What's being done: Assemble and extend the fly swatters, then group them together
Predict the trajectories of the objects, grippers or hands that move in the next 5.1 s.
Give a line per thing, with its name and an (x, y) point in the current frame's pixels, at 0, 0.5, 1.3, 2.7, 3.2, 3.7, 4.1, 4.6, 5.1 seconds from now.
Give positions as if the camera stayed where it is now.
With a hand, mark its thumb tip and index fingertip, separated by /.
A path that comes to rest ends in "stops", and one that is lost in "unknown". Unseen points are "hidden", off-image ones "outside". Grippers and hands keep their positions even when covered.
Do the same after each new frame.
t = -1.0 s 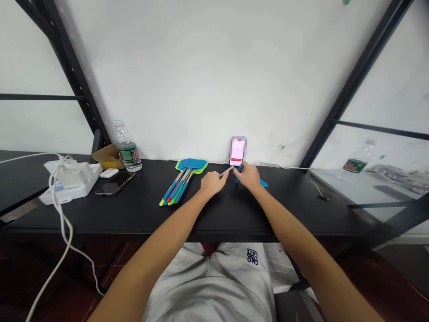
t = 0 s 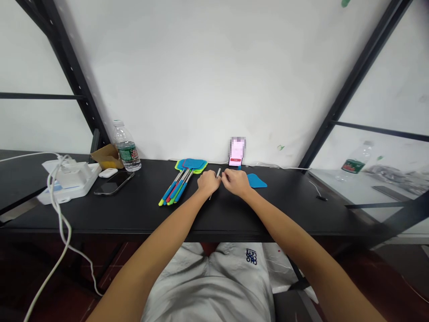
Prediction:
telescopic metal rod: (215, 182) (216, 188) (222, 189) (232, 190) (224, 184) (226, 186) (223, 181) (220, 171) (221, 172)
blue swatter handle grip: (239, 169) (239, 169) (239, 169) (239, 169) (239, 169) (239, 169) (239, 169) (227, 179) (236, 166)
left hand: (220, 176)/(216, 181) (219, 179)/(214, 180) (221, 178)/(215, 181) (237, 188)/(224, 180) (225, 186)/(224, 184) (224, 188)/(224, 184) (223, 183)/(223, 181) (221, 173)/(218, 175) (223, 171)/(220, 178)
right hand: (224, 175)/(226, 179) (223, 175)/(226, 180) (263, 164)/(259, 168) (251, 167)/(249, 173) (240, 171)/(241, 175) (237, 173)/(239, 177) (240, 168)/(239, 175) (227, 180)/(226, 178) (239, 169)/(237, 166)

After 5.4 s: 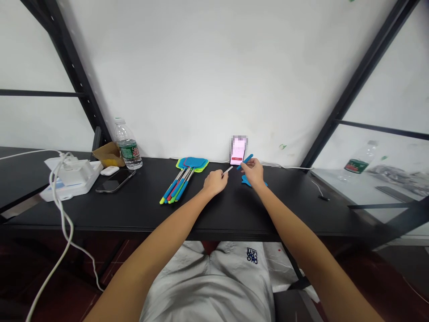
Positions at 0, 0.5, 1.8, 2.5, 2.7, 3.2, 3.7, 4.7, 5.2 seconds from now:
blue fly swatter head: (253, 182) (253, 182) (253, 182) (253, 182) (253, 182) (253, 182) (253, 182) (246, 183) (252, 171)
telescopic metal rod: (224, 174) (225, 175) (215, 181) (216, 173) (218, 158) (215, 158) (231, 161) (236, 177) (231, 172)
blue swatter handle grip: (245, 162) (244, 164) (234, 175) (230, 175) (235, 168) (229, 177) (220, 181) (206, 187) (202, 187)
left hand: (227, 173)/(223, 180) (228, 174)/(225, 181) (226, 179)/(225, 181) (219, 173)/(219, 170) (219, 165)/(217, 160) (223, 167)/(223, 171) (224, 172)/(225, 173) (232, 186)/(227, 185) (226, 176)/(223, 181)
right hand: (242, 163)/(247, 162) (239, 162)/(246, 164) (238, 166)/(238, 171) (229, 177)/(230, 179) (233, 168)/(233, 173) (225, 178)/(229, 184) (243, 165)/(242, 172) (240, 180)/(250, 178) (259, 164)/(260, 170)

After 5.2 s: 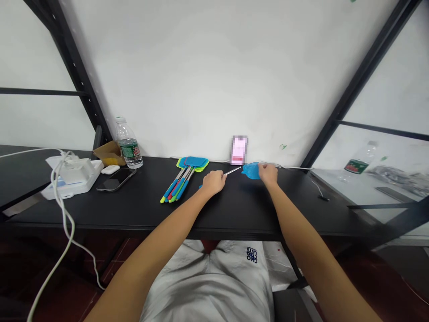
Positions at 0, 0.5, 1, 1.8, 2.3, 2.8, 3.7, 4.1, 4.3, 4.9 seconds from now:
blue fly swatter head: (252, 171) (255, 168) (255, 168) (253, 167) (253, 155) (264, 157) (282, 159) (282, 159) (281, 159) (270, 159)
telescopic metal rod: (231, 172) (233, 174) (234, 175) (232, 175) (229, 169) (235, 169) (244, 168) (243, 169) (243, 169) (237, 169)
right hand: (259, 164)/(259, 169) (264, 160)/(264, 166) (261, 160)/(263, 167) (255, 160)/(259, 168) (254, 156)/(254, 165) (244, 158)/(251, 168) (272, 158)/(271, 164) (269, 160)/(272, 165) (269, 160)/(274, 166) (256, 159)/(260, 166)

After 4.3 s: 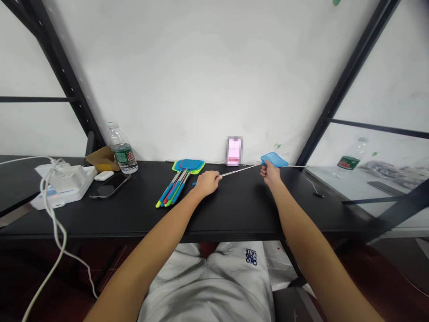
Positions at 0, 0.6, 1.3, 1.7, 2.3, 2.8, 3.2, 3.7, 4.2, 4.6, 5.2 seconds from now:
blue fly swatter head: (274, 159) (263, 158) (238, 142) (211, 137) (231, 162) (251, 152) (258, 167) stops
telescopic metal rod: (239, 170) (232, 170) (222, 162) (203, 157) (224, 176) (261, 174) (267, 182) stops
blue swatter handle grip: (195, 184) (194, 183) (195, 184) (196, 184) (215, 201) (271, 194) (277, 198) (276, 194) stops
blue fly swatter head: (190, 165) (190, 165) (190, 165) (190, 165) (190, 165) (190, 165) (190, 165) (190, 165) (190, 165) (188, 162) (205, 154)
left hand: (220, 177)/(218, 181) (220, 175)/(219, 180) (220, 169)/(220, 174) (205, 162)/(203, 169) (226, 177)/(225, 185) (210, 173)/(208, 176) (194, 176)/(191, 172) (188, 174)/(181, 170) unknown
right hand: (263, 160)/(268, 166) (251, 160)/(255, 166) (233, 163)/(233, 171) (234, 169)/(236, 176) (223, 171)/(225, 178) (253, 168)/(261, 175) (261, 181)/(267, 179) (263, 179)/(267, 179) (255, 171)/(258, 172) (242, 174)/(244, 177) (242, 174)/(244, 178)

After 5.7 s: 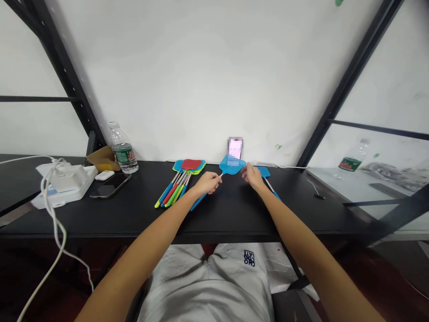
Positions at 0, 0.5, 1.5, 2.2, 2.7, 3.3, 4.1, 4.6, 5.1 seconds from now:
blue fly swatter head: (232, 165) (232, 174) (240, 177) (243, 174) (244, 173) (246, 172) (244, 177) (243, 182) (243, 182)
telescopic metal rod: (212, 185) (214, 190) (221, 193) (224, 192) (224, 192) (223, 192) (221, 191) (219, 190) (216, 190)
blue swatter handle grip: (197, 203) (197, 208) (202, 209) stops
left hand: (222, 178)/(221, 183) (225, 185)/(223, 190) (232, 188)/(225, 194) (233, 188)/(230, 192) (233, 188)/(231, 193) (233, 186)/(228, 192) (231, 183)/(227, 190) (228, 182)/(224, 189) (222, 182)/(221, 186)
right hand: (248, 162)/(242, 173) (238, 169)/(240, 176) (244, 164)/(245, 176) (254, 158)/(251, 172) (258, 158)/(250, 170) (259, 159)/(255, 169) unknown

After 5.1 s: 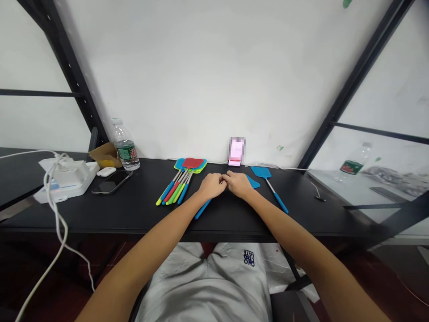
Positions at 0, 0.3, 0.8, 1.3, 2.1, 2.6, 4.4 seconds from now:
telescopic metal rod: (217, 189) (219, 185) (234, 176) (235, 171) (239, 174) (240, 173) (237, 173)
blue swatter handle grip: (202, 209) (204, 205) (218, 186) (221, 182) (222, 184) hidden (219, 181)
right hand: (227, 181)/(224, 179) (228, 179)/(226, 177) (245, 169)/(242, 168) (247, 163)/(243, 172) (249, 162)/(253, 170) (253, 163)/(255, 170) (251, 160)/(252, 170)

